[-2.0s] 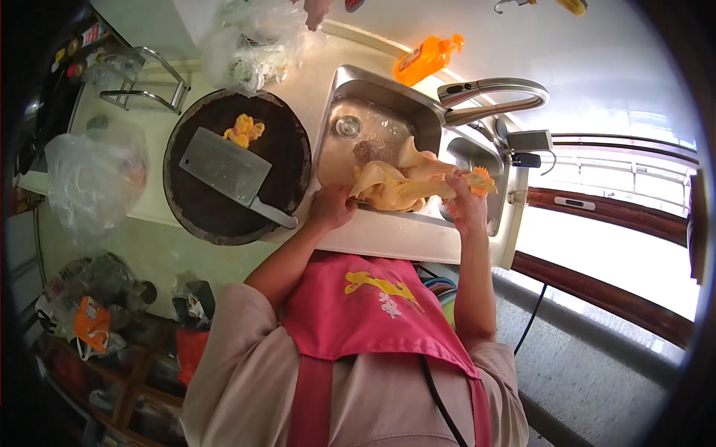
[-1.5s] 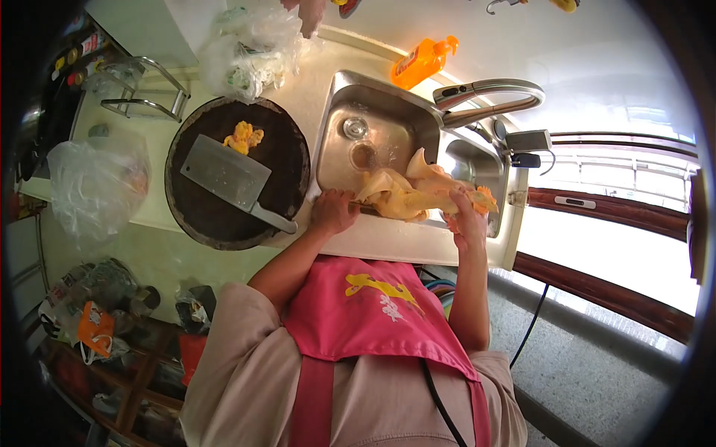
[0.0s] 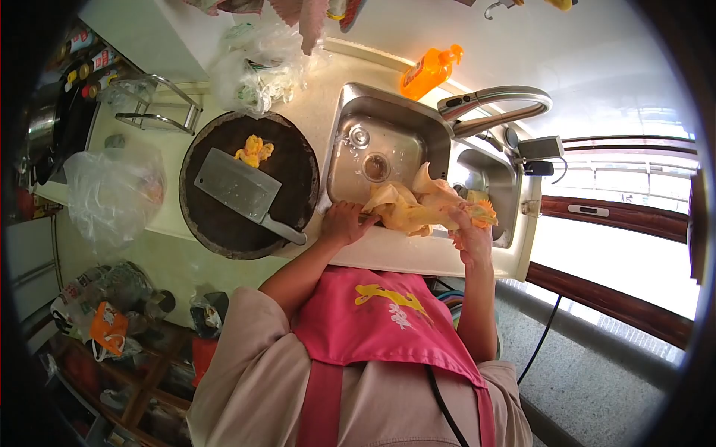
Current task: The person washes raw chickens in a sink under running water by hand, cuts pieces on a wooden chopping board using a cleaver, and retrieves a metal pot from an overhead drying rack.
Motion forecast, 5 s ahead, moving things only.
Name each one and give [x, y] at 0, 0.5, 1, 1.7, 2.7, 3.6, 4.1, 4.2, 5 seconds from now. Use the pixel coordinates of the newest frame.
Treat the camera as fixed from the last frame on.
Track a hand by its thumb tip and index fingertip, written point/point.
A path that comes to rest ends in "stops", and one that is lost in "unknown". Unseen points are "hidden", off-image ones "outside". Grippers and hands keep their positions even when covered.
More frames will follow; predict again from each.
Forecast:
yellow-skinned raw chicken: [405, 211] [407, 209] [408, 206] [416, 204] [416, 205] [414, 205] [416, 198] [416, 194] [437, 189]
pale-skinned raw chicken: [435, 191] [438, 188] [442, 183] [451, 179] [451, 181] [449, 181] [449, 178] [451, 178] [470, 173]
round metal drain strainer: [358, 136] [358, 136] [358, 136] [358, 136] [358, 136] [358, 136] [378, 161] [378, 161] [384, 168]
left hand: [376, 218]/[362, 207] [376, 218]/[362, 208] [376, 218]/[361, 209] [376, 220]/[363, 209] [378, 219]/[363, 210] [376, 220]/[362, 210] [379, 188]/[385, 173] [382, 187]/[388, 171] [433, 115]/[432, 115]
right hand: [452, 210]/[460, 209] [457, 208]/[464, 207] [468, 201]/[477, 201] [488, 203]/[495, 200] [483, 201]/[489, 199] [484, 201]/[489, 197] [485, 208]/[489, 206] stops

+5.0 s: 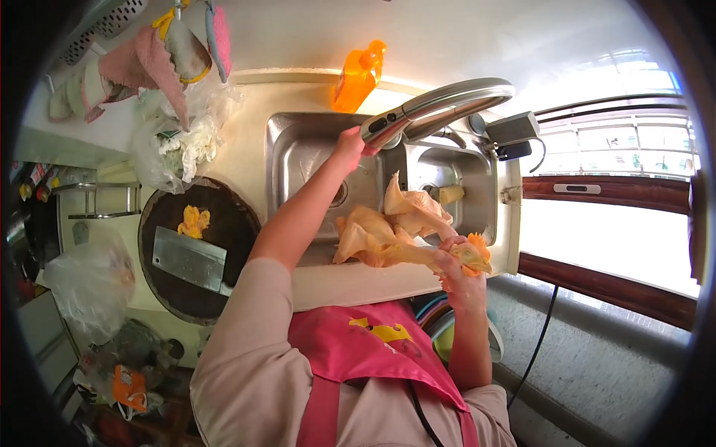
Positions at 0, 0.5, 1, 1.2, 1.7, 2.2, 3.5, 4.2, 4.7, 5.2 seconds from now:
yellow-skinned raw chicken: [375, 240] [385, 248] [369, 259] [361, 255] [343, 265] [349, 269] [366, 224] [352, 212] [350, 208] [339, 220]
pale-skinned raw chicken: [414, 210] [417, 213] [391, 205] [367, 206] [359, 218] [372, 238] [348, 183] [337, 176] [331, 177] [320, 186]
curved steel faucet: [445, 98] [453, 78] [453, 78] [453, 78] [453, 78] [456, 64] [492, 111] [493, 114] [492, 121] [480, 138]
left hand: [373, 127]/[374, 126] [382, 216]/[389, 180] [391, 232]/[392, 210] [363, 231]/[359, 205] [328, 256]/[315, 223] [343, 260]/[328, 223] [336, 168]/[337, 166] [333, 168]/[328, 159] [316, 179]/[317, 180] [290, 199]/[295, 198]
right hand: [437, 253]/[447, 249] [422, 247]/[433, 240] [395, 264]/[393, 224] [428, 220]/[409, 207] [442, 134]/[446, 127] [396, 111]/[409, 100] [414, 183]/[414, 162] [408, 182]/[412, 155] [420, 189]/[426, 163] [362, 198]/[370, 182]

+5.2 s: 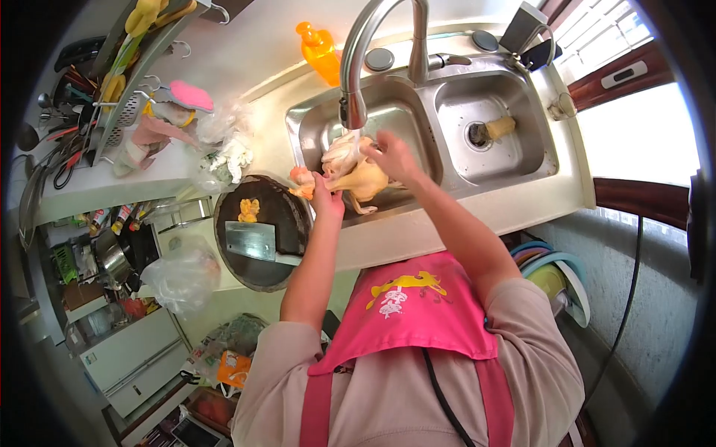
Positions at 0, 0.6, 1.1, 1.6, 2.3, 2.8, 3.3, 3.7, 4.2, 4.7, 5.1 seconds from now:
yellow-skinned raw chicken: [367, 179] [363, 191] [369, 189] [366, 182] [370, 181] [363, 189] [356, 179] [379, 180] [390, 182] [401, 177] [392, 175]
left hand: [312, 172]/[322, 171] [326, 171]/[330, 172] [328, 197]/[334, 196] [313, 188]/[322, 188] [360, 189]/[346, 183] [337, 170]/[333, 175] [305, 169]/[311, 178] [363, 189]/[365, 183] [374, 186]/[370, 171] [394, 178]/[398, 170] [387, 184]/[386, 170]
right hand: [360, 151]/[373, 135] [350, 174]/[357, 166] [366, 148]/[369, 155] [337, 199]/[346, 181] [366, 166]/[370, 166] [366, 160]/[363, 173] [375, 162]/[377, 158] [379, 185]/[372, 175] [384, 207]/[383, 199] [409, 188]/[410, 179] [399, 185]/[396, 175]

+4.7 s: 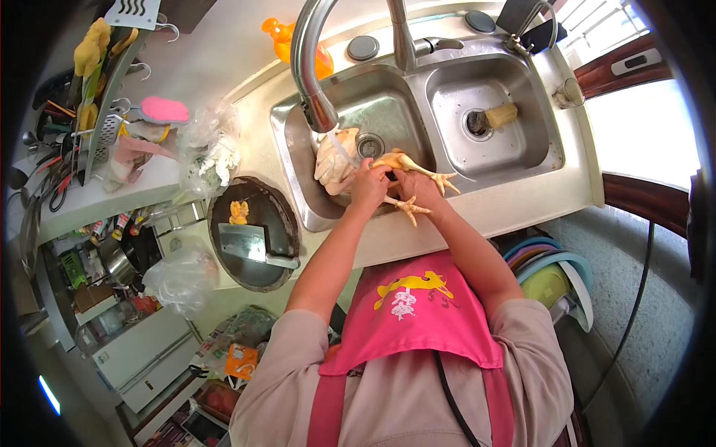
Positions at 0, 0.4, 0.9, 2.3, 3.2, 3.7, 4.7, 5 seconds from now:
yellow-skinned raw chicken: [390, 174] [380, 172] [377, 177] [388, 173] [382, 180] [392, 173] [377, 183] [373, 177]
left hand: [382, 175]/[386, 167] [376, 182]/[374, 166] [377, 186]/[371, 171] [382, 168]/[387, 156] [371, 187]/[373, 171] [382, 179]/[387, 163] [366, 193]/[364, 176] [361, 185]/[362, 167]
right hand: [399, 185]/[400, 176] [387, 183]/[384, 173] [392, 183]/[388, 173] [392, 165]/[391, 144] [399, 178]/[402, 170] [405, 181]/[411, 178] [389, 189]/[400, 180] [391, 182]/[401, 172]

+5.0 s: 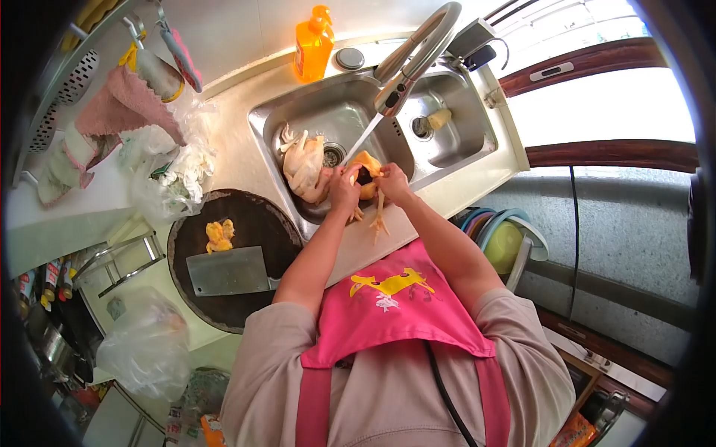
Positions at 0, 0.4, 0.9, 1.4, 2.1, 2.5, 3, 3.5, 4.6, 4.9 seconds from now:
yellow-skinned raw chicken: [364, 175] [346, 167] [343, 170] [353, 170] [345, 168] [337, 179] [340, 174] [343, 175] [355, 177] [344, 171]
left hand: [356, 184]/[359, 166] [337, 170]/[333, 152] [344, 170]/[334, 158] [362, 186]/[354, 175] [326, 181]/[319, 174] [328, 170]/[317, 163] [331, 160]/[320, 160] [339, 164]/[335, 173] [316, 176]/[326, 174] [343, 169]/[329, 163]
right hand: [377, 179]/[384, 169] [355, 159]/[359, 153] [346, 165]/[344, 160] [315, 189]/[325, 187] [355, 180]/[352, 180] [352, 172]/[349, 179] [360, 167]/[353, 168] [349, 183]/[349, 181] [379, 153]/[373, 156] [355, 149]/[346, 161]

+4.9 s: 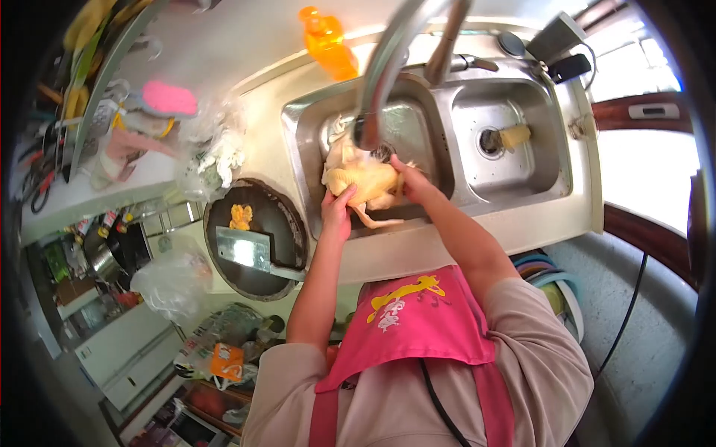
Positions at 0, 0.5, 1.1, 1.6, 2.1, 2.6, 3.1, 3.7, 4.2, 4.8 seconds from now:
yellow-skinned raw chicken: [365, 183] [358, 194] [367, 194] [369, 195] [384, 187] [374, 191] [369, 195] [371, 188] [367, 186] [365, 187]
left hand: [353, 185]/[345, 173] [353, 198]/[347, 194] [353, 199]/[348, 191] [333, 204]/[334, 201] [392, 187]/[382, 174] [369, 199]/[368, 191] [360, 196]/[363, 182] [361, 187]/[362, 174] [358, 176]/[359, 164] [359, 163]/[354, 154]
right hand: [387, 160]/[378, 169] [375, 168]/[371, 171] [386, 167]/[364, 171] [383, 179]/[390, 173] [379, 210]/[373, 202] [385, 223]/[371, 209] [387, 215]/[383, 205] [390, 209]/[382, 193] [381, 188]/[380, 183] [370, 198]/[376, 179]

